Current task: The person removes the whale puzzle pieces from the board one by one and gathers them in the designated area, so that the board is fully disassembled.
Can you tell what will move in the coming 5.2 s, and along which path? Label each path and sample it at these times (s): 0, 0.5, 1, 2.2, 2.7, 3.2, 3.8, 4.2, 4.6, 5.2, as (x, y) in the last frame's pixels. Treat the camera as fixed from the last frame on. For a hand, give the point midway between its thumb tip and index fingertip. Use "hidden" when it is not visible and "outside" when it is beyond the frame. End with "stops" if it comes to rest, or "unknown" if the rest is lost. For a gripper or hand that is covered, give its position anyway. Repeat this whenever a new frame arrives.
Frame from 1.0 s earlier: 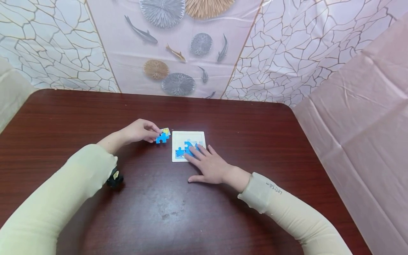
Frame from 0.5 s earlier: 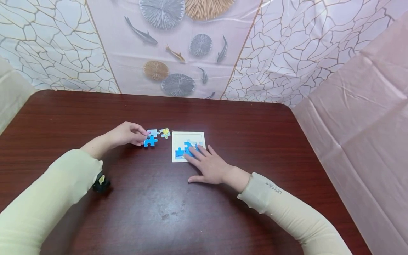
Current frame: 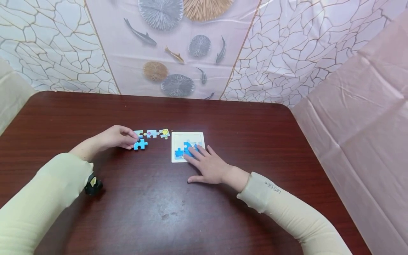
blue cross-shaped puzzle piece: (187, 146) (187, 146) (187, 146) (187, 146) (187, 146) (187, 146) (189, 145) (189, 144) (186, 142) (174, 142)
left hand: (143, 141) (141, 143) (139, 138) (183, 136) (187, 138) (191, 139) (194, 140) (193, 138) (190, 136) (179, 134)

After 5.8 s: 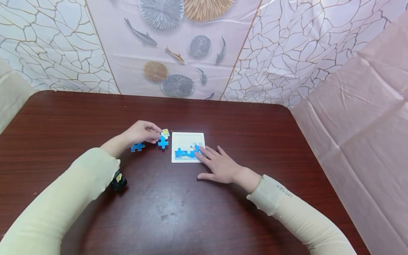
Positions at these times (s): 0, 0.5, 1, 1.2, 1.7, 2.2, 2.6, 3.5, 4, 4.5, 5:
blue cross-shaped puzzle piece: (163, 142) (157, 143) (153, 144) stops
left hand: (166, 134) (160, 135) (156, 136) (155, 137) (156, 138) (155, 137) (156, 134) (183, 135) (194, 141) (197, 142) (198, 142)

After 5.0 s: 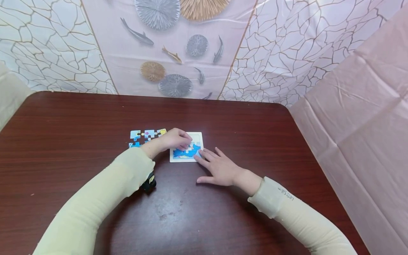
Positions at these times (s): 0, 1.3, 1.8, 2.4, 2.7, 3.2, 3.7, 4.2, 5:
white and blue edge puzzle piece: (196, 147) (196, 146) (196, 145) (186, 137) (178, 135) (167, 137) (165, 140) (164, 142) (166, 146)
left hand: (196, 141) (196, 142) (197, 142) (186, 134) (179, 132) (168, 134) (166, 137) (165, 139) (168, 135)

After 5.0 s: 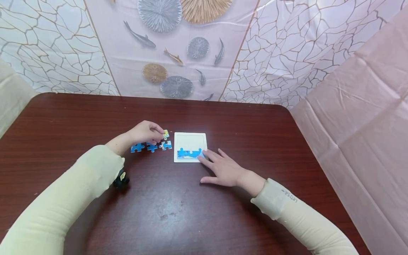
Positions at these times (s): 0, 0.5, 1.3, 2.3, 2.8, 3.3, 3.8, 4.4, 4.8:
blue corner puzzle piece: (182, 154) (182, 154) (182, 154) (182, 153) (182, 153) (182, 153) (182, 152) (180, 151) (169, 148)
left hand: (169, 136) (180, 139) (187, 144) (188, 147) (188, 149) (189, 148) (188, 148) (185, 147) (174, 143)

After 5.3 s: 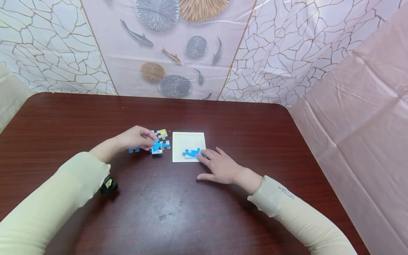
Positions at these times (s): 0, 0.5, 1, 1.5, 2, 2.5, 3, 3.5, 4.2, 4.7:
blue corner puzzle piece: (157, 147) (144, 150) (137, 155) (136, 159) stops
left hand: (162, 143) (149, 145) (142, 149) (140, 153) (145, 146) (167, 142) (183, 147) (189, 150) stops

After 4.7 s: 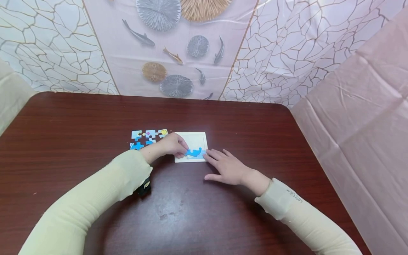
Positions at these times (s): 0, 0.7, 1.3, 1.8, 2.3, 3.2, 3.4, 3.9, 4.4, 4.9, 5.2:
blue whale-belly edge puzzle piece: (192, 153) (188, 151) (180, 149) (172, 149) (164, 151) (155, 157) (153, 157) (153, 158) (153, 158) hidden hidden
left hand: (192, 151) (187, 148) (180, 146) (172, 146) (164, 149) (155, 154) (155, 154) (157, 150) (181, 147) (196, 148) (201, 147)

